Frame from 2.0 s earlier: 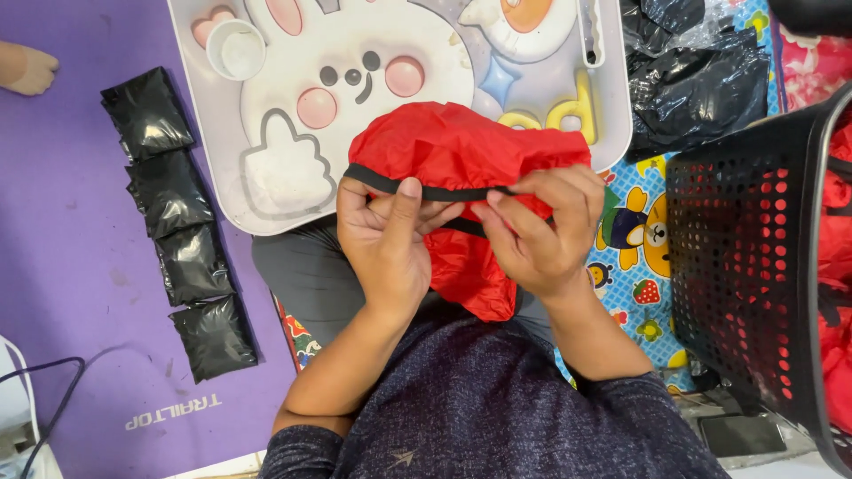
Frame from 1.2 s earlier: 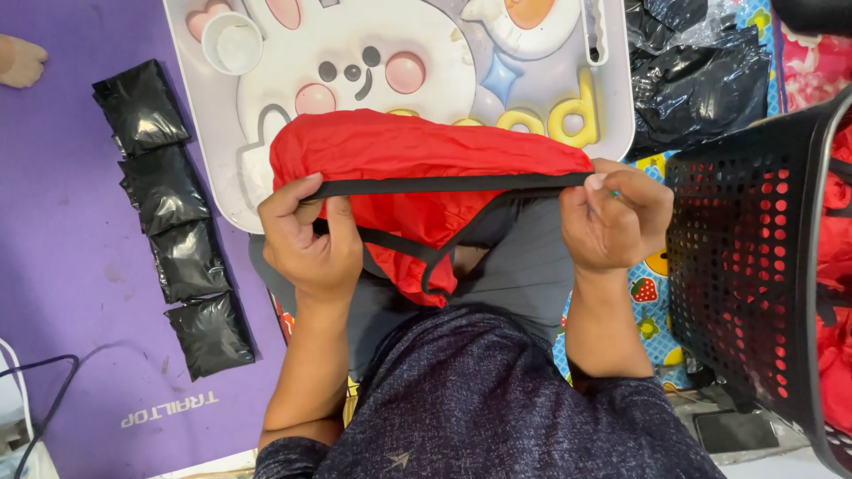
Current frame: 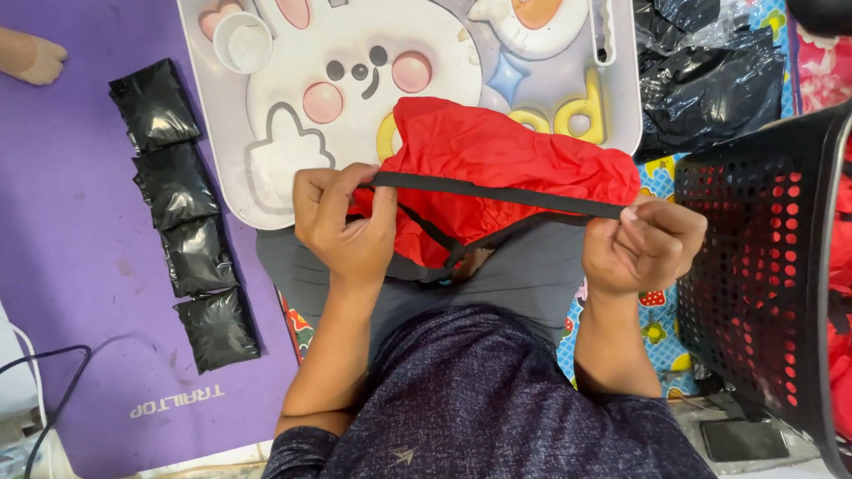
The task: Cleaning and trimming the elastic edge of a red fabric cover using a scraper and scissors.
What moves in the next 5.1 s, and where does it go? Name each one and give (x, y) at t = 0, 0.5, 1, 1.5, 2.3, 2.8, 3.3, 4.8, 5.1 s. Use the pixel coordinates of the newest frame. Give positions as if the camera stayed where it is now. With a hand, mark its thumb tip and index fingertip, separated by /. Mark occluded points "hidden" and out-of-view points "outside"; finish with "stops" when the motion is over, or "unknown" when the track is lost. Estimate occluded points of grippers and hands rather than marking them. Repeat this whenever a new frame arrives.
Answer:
red fabric cover with black elastic edge: (486, 176) (462, 190) (478, 187) (466, 176) (488, 179) (467, 214) (470, 222) stops
left hand: (386, 178)/(373, 167) (285, 188)/(273, 218) (396, 203)/(360, 198) (426, 211)/(414, 203) (424, 201)/(428, 222) (439, 195)/(457, 204) (462, 219)/(471, 212) (465, 210)/(472, 212) (462, 210)/(470, 207)
right hand: (617, 206)/(629, 228) (675, 180)/(690, 199) (644, 175)/(663, 185) (510, 210)/(537, 186) (549, 199)/(539, 209) (519, 197)/(508, 197) (512, 185)/(503, 189) (515, 175)/(502, 190) (480, 201)/(482, 201)

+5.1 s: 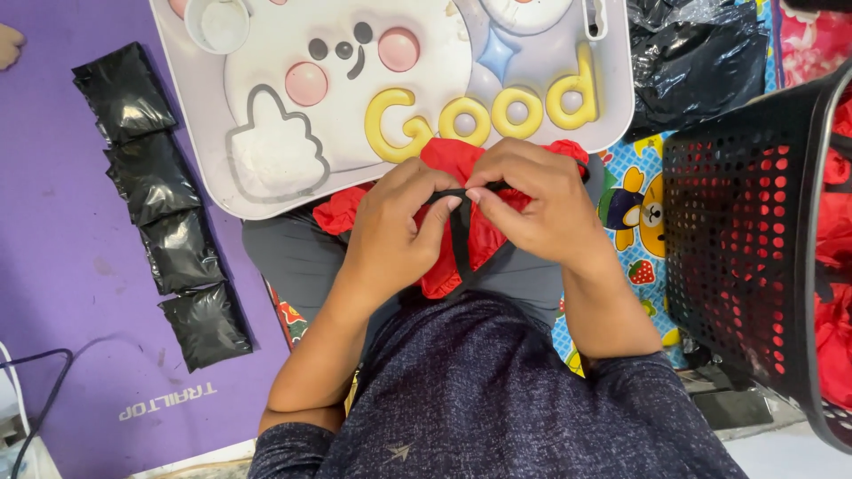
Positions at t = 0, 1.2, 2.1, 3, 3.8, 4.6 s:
red fabric cover with black elastic edge: (463, 217) (471, 218) (469, 204) (405, 128) (383, 125) (381, 127)
pink-handled scissors: hidden hidden hidden (640, 215) (505, 204) (516, 200)
left hand: (452, 198)/(460, 194) (465, 195)/(476, 194) (417, 159)/(423, 152) (415, 131)/(415, 133) (414, 148)/(418, 144) (413, 149)/(419, 149)
right hand: (470, 187)/(472, 188) (483, 175)/(484, 182) (588, 271)/(592, 255) (605, 247)/(621, 230) (506, 258)/(524, 233) (539, 252)/(544, 234)

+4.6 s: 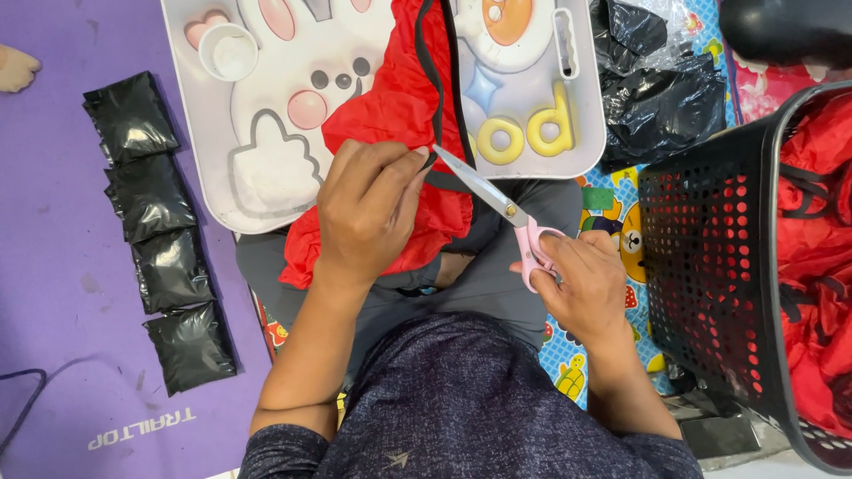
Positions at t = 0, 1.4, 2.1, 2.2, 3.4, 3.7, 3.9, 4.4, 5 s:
red fabric cover with black elastic edge: (397, 133) (407, 141) (409, 139) (409, 139) (413, 140) (414, 137) (415, 137) (422, 141) (426, 138)
pink-handled scissors: (511, 210) (530, 208) (501, 218) (501, 218) (507, 230) (501, 233) (499, 230) (628, 212) (568, 296)
left hand: (424, 154)/(429, 154) (419, 155)/(425, 156) (416, 161)/(425, 160) (415, 162)/(423, 161) (412, 158)/(417, 189) (412, 159)/(416, 193) (411, 157)/(415, 191) (412, 157)/(436, 160) (391, 95)/(384, 106)
right hand: (533, 258)/(537, 242) (533, 269)/(542, 245) (513, 260)/(526, 237) (514, 260)/(524, 240) (515, 278)/(526, 257) (511, 285)/(522, 267) (512, 283)/(520, 270) (583, 253)/(599, 247) (562, 317)/(569, 316)

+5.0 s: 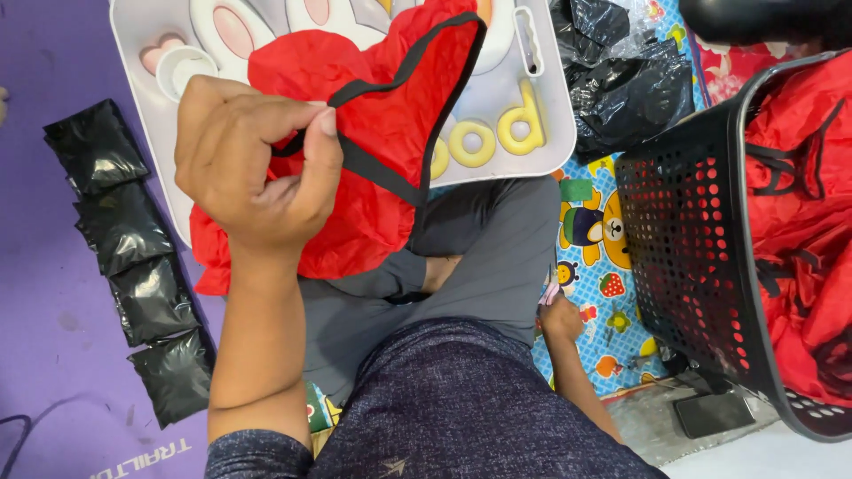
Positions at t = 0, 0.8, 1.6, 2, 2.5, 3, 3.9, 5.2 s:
red fabric cover with black elastic edge: (366, 146) (442, 172) (418, 180) (421, 189) (447, 173) (441, 172) (442, 174) (432, 170)
left hand: (326, 107)/(318, 119) (434, 242)/(441, 227) (221, 154)/(221, 181) (355, 217)/(329, 187) (443, 217)/(432, 203) (424, 212)/(406, 197) (384, 218)/(379, 208) (336, 202)/(354, 215)
right hand: (547, 307)/(554, 306) (473, 222)/(475, 215) (551, 187)/(559, 183) (516, 196)/(528, 170) (498, 198)/(494, 212) (466, 223)/(481, 213) (477, 210)/(464, 215) (436, 272)/(419, 250)

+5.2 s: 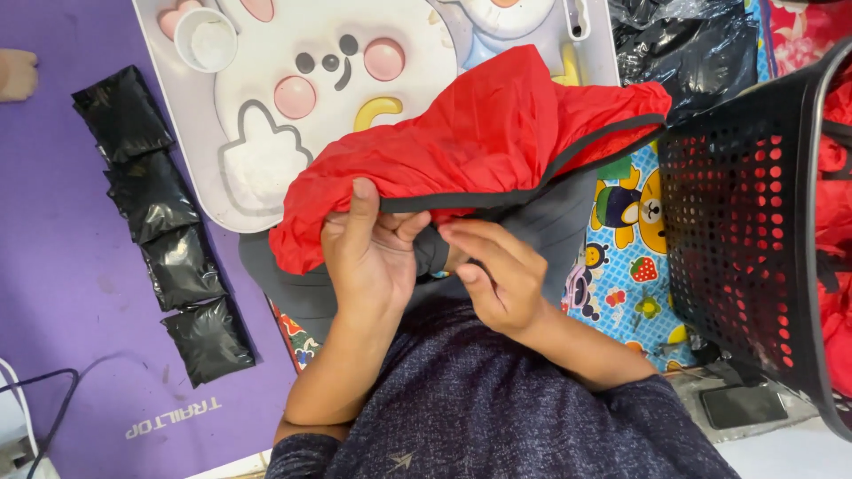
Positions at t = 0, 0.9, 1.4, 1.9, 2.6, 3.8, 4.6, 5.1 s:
red fabric cover with black elastic edge: (459, 149) (467, 156) (496, 156) (460, 148) (498, 166) (457, 167) (424, 166) (432, 159)
left hand: (357, 182)/(375, 197) (267, 210)/(298, 214) (382, 195)/(414, 208) (255, 204)/(287, 196) (371, 198)/(395, 195) (332, 195)/(363, 225) (249, 209)/(269, 224) (361, 202)/(367, 175)
right hand: (460, 260)/(443, 235) (635, 159)/(617, 192) (486, 206)/(472, 195) (597, 157)/(597, 189) (454, 216)/(453, 205) (548, 202)/(503, 229) (591, 181)/(593, 194) (524, 204)/(502, 204)

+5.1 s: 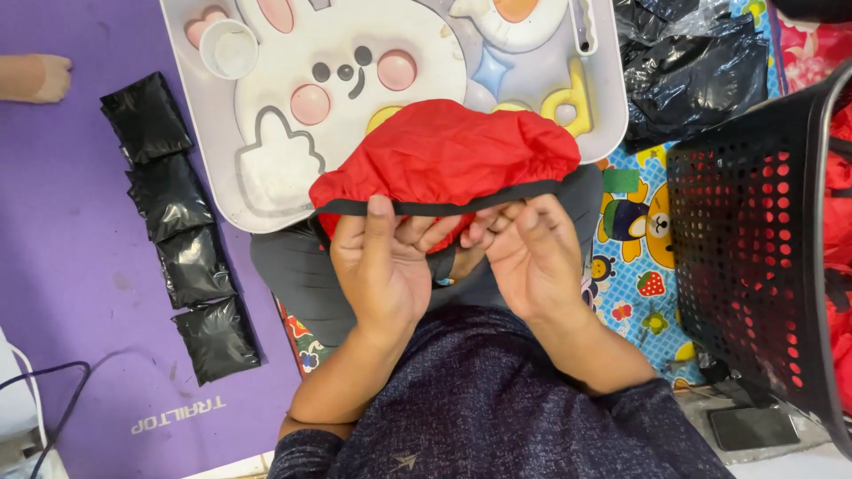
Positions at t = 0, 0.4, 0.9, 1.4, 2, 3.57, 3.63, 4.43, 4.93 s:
red fabric cover with black elastic edge: (446, 162) (440, 172) (452, 168) (465, 167) (505, 150) (360, 119) (367, 101) (353, 34) (338, 91)
left hand: (375, 202)/(382, 177) (336, 194)/(338, 175) (362, 203)/(358, 202) (442, 209)/(458, 214) (359, 206)/(385, 194) (63, 154)/(32, 149) (60, 144)/(25, 136) outside (101, 166)/(67, 124)
right hand: (534, 210)/(512, 209) (570, 173)/(567, 192) (585, 170)/(581, 185) (483, 203)/(482, 198) (630, 162)/(625, 164) (691, 90)/(699, 76) (691, 83)/(694, 83) (721, 3)/outside (554, 111)/(561, 85)

